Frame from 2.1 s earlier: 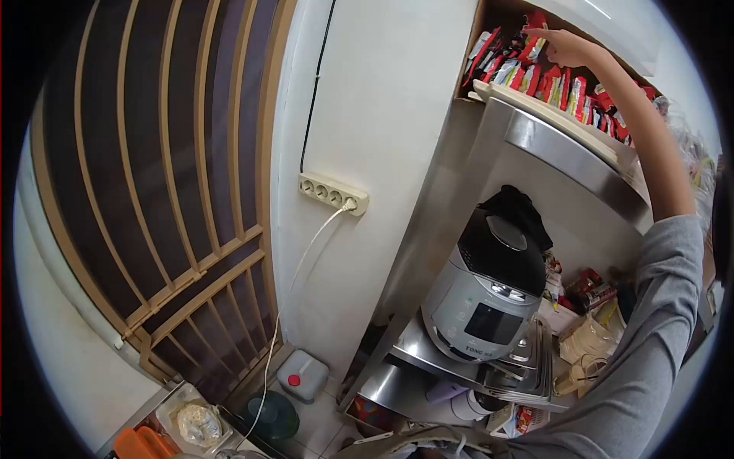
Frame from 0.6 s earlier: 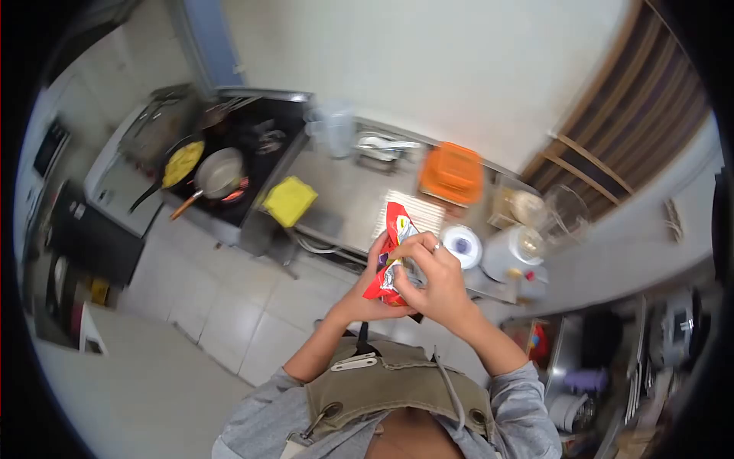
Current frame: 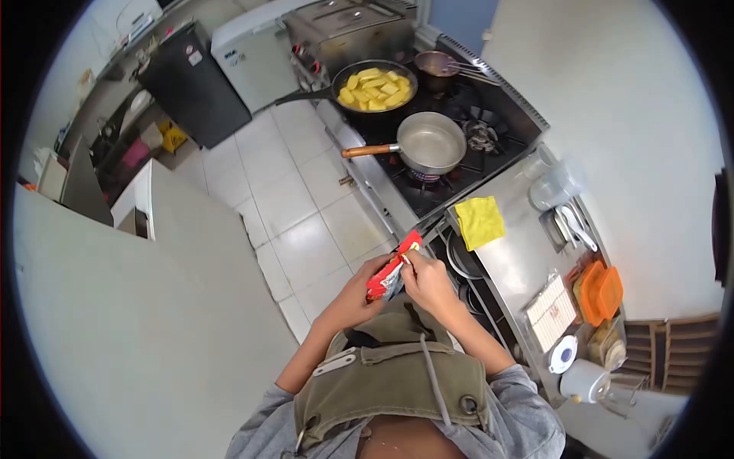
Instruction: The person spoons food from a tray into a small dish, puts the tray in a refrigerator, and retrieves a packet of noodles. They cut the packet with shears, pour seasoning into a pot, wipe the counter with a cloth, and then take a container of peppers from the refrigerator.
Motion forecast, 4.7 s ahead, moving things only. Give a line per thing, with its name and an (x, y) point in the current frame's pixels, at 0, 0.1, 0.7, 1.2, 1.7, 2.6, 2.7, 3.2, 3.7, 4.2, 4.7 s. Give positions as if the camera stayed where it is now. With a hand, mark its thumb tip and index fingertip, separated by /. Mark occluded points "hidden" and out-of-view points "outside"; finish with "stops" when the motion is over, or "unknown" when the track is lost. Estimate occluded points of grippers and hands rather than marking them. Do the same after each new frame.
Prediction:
red noodle packet: (392, 266) (376, 254) (286, 160) (284, 151) (269, 155) (304, 159) (308, 164) (316, 151) (315, 192) (346, 192) (362, 193)
left hand: (383, 300)/(390, 257) (369, 286)/(374, 248) (263, 161)/(289, 157) (272, 149)/(274, 145) (253, 158)/(256, 151) (301, 148)/(309, 147) (301, 151)/(310, 150) (326, 141)/(339, 143) (291, 187)/(346, 220) (316, 196)/(362, 211) (335, 204)/(380, 205)
right hand: (408, 264)/(408, 258) (389, 251)/(392, 245) (292, 164)/(299, 167) (281, 172)/(287, 167) (256, 172)/(259, 171) (328, 156)/(333, 168) (337, 169)/(340, 179) (285, 168)/(290, 169) (324, 178)/(329, 175) (345, 183)/(358, 180) (370, 172)/(380, 181)

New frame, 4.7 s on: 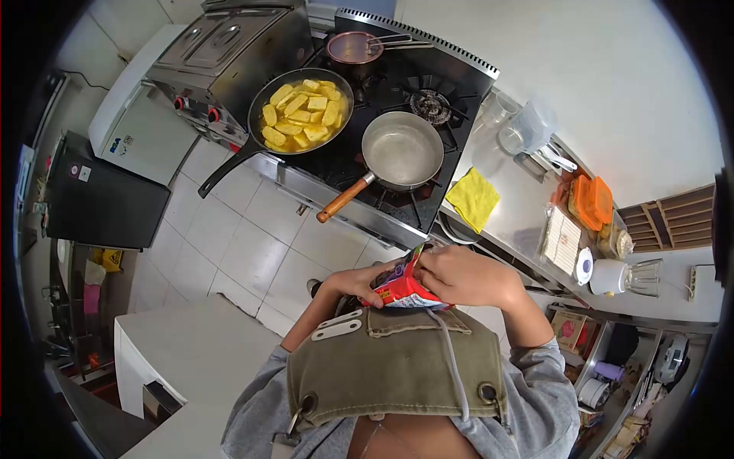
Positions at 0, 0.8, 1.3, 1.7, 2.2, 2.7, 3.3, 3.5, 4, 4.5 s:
red noodle packet: (405, 285) (404, 291) (433, 280) (500, 218) (504, 209) hidden hidden hidden hidden hidden
red and white seasoning sachet: hidden hidden (475, 241) (557, 283) (519, 262) (223, 269) (109, 302) (99, 312) (120, 362) (126, 366)
small silver flakes sachet: hidden hidden hidden hidden hidden (213, 286) (116, 329) (101, 324) hidden hidden
black-handled kitchen shears: hidden hidden hidden hidden hidden hidden hidden hidden (118, 431) (89, 390)
left hand: (380, 308)/(407, 266) (381, 315)/(409, 267) (395, 302)/(421, 264) (489, 236)/(486, 209) (514, 244)/(516, 224) (221, 286)/(231, 275) (116, 331)/(114, 327) (101, 325)/(103, 320) (121, 364)/(123, 365) (125, 366)/(128, 368)
right hand: (421, 276)/(429, 274) (418, 287)/(423, 285) (505, 251)/(502, 241) (561, 295)/(572, 299) (525, 275)/(533, 278) (233, 268)/(240, 268) (104, 292)/(107, 289) (98, 311)/(100, 308) (112, 383)/(115, 386) (146, 438)/(149, 443)

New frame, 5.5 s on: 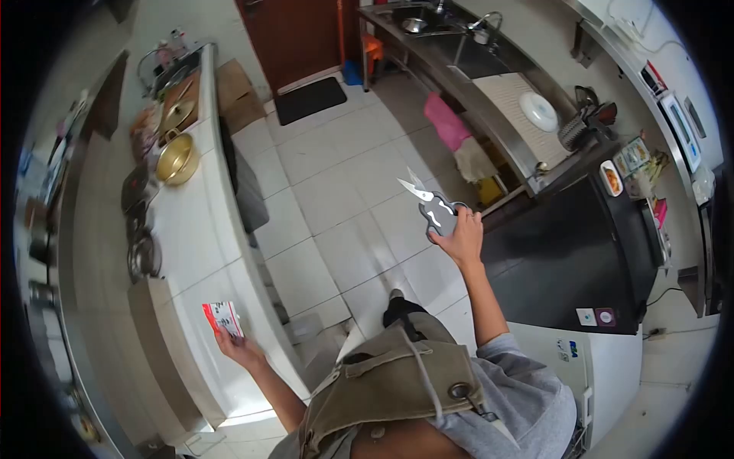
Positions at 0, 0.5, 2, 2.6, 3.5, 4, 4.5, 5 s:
red and white seasoning sachet: (222, 319) (287, 200) (431, 141) (428, 132) (437, 133) (427, 142) (411, 172) (400, 156)
black-handled kitchen shears: (431, 207) (446, 142) (446, 103) (447, 103) (458, 143) (444, 155) (418, 151) (398, 130)
pink cloth: (445, 120) (445, 120) (436, 128) (429, 112) (435, 118) (440, 124) stops
left hand: (221, 328)/(219, 321) (281, 200)/(263, 194) (434, 133)/(439, 135) (432, 123)/(433, 129) (441, 125)/(441, 128) (427, 133)/(430, 136) (422, 167)/(421, 173) (399, 149)/(401, 151)
right hand: (436, 233)/(457, 213) (443, 168)/(445, 189) (451, 127)/(443, 136) (447, 134)/(463, 130) (455, 172)/(470, 166) (434, 178)/(449, 178) (416, 178)/(416, 182) (419, 192)/(423, 190)

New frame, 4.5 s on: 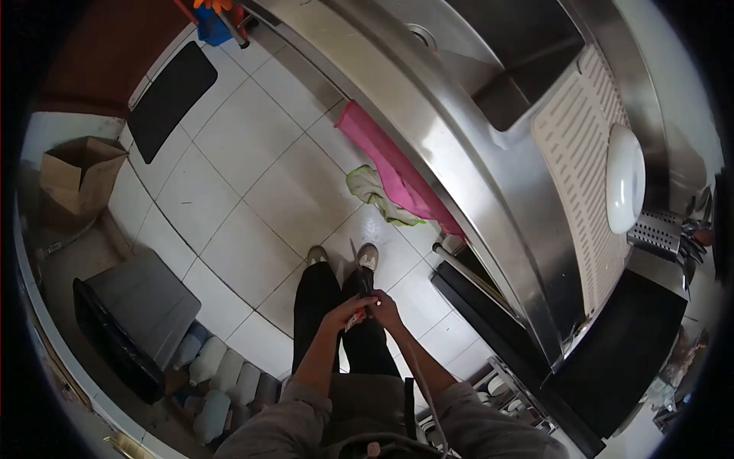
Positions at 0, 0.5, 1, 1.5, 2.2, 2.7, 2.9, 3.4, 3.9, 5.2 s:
red and white seasoning sachet: (357, 317) (325, 255) (316, 310) (288, 329) (295, 341) (297, 345) (312, 348) (330, 364) hidden (335, 362)
black-handled kitchen shears: (361, 282) (307, 231) (302, 285) (283, 296) (297, 302) (306, 305) (324, 312) (353, 328) (407, 380) (348, 324)
beige cloth with green trim: (378, 195) (378, 195) (391, 282) (429, 292) (466, 300) (478, 304) (473, 297) (471, 298) hidden (423, 230)
left hand: (374, 297)/(373, 301) (319, 231)/(324, 229) (315, 289)/(317, 294) (295, 310)/(293, 312) (307, 320)/(303, 320) (314, 327)/(307, 323) (328, 335)/(322, 331) (350, 353)/(344, 348) (402, 393)/(396, 392) (345, 343)/(356, 336)
right hand: (365, 299)/(367, 297) (370, 232)/(376, 219) (446, 281)/(444, 275) (517, 291)/(520, 289) (513, 294)/(518, 292) (506, 308)/(515, 300) (508, 296)/(513, 287) (507, 285)/(509, 280) (428, 407)/(432, 400) (419, 256)/(419, 253)

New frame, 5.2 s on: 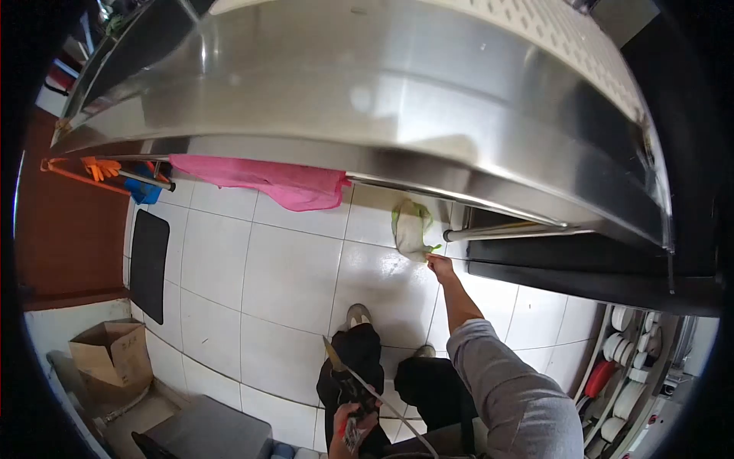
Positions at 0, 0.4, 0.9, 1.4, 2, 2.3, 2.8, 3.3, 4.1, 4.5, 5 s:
red and white seasoning sachet: (350, 433) (360, 434) (372, 435) (378, 446) (343, 438) hidden hidden hidden hidden hidden hidden
black-handled kitchen shears: (345, 381) (370, 392) (368, 394) (378, 415) (343, 408) (346, 406) (347, 404) (341, 403) hidden hidden hidden
beige cloth with green trim: (412, 229) (413, 236) (426, 275) (442, 251) (529, 237) hidden hidden hidden hidden hidden hidden
left hand: (351, 405)/(367, 391) (378, 413)/(388, 400) (375, 417)/(387, 403) (380, 426)/(394, 424) (349, 415)/(361, 417) (348, 410)/(359, 413) (350, 411)/(360, 414) (348, 409)/(354, 411) unknown
right hand: (426, 257)/(424, 254) (433, 266)/(436, 265) (460, 276)/(458, 263) (559, 174)/(564, 174) (475, 220)/(486, 193) (516, 213)/(525, 192) (519, 206)/(524, 185) (519, 254)/(523, 233) unknown

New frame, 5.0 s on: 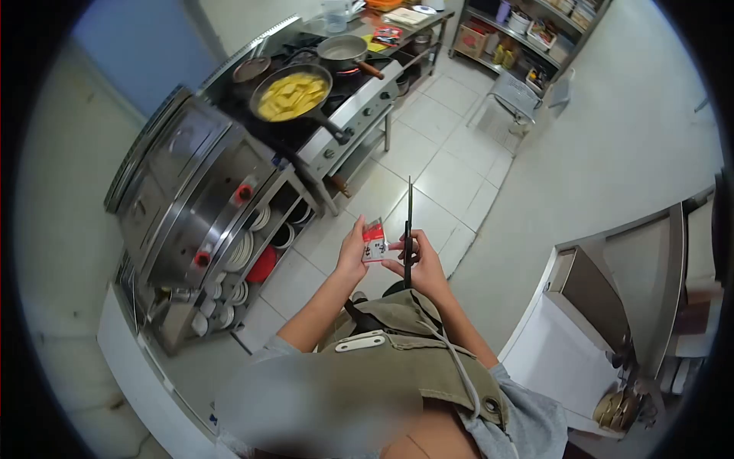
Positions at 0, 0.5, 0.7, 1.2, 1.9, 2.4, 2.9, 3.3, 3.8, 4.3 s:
red and white seasoning sachet: (374, 242) (431, 125) (436, 95) (429, 52) (394, 33) (370, 30) (355, 25) (353, 25) (354, 32) (345, 36)
small silver flakes sachet: hidden hidden hidden hidden (393, 25) (356, 17) stops
black-handled kitchen shears: (408, 239) (452, 107) (455, 79) (441, 39) (399, 12) (402, 23) (383, 23) (373, 15) outside outside
left hand: (359, 216)/(369, 226) (421, 109)/(427, 119) (425, 85)/(430, 93) (419, 46)/(424, 52) (395, 33)/(393, 33) (372, 29)/(368, 32) (358, 23)/(352, 25) (355, 23)/(350, 26) (358, 29)/(351, 31) (350, 37)/(343, 38)
right hand: (385, 264)/(403, 243) (442, 118)/(451, 112) (448, 89)/(454, 83) (434, 46)/(440, 43) (395, 18)/(398, 16) (408, 24)/(399, 28) (393, 24)/(391, 28) (376, 20)/(372, 21) (355, 1)/outside (389, 6)/(389, 4)

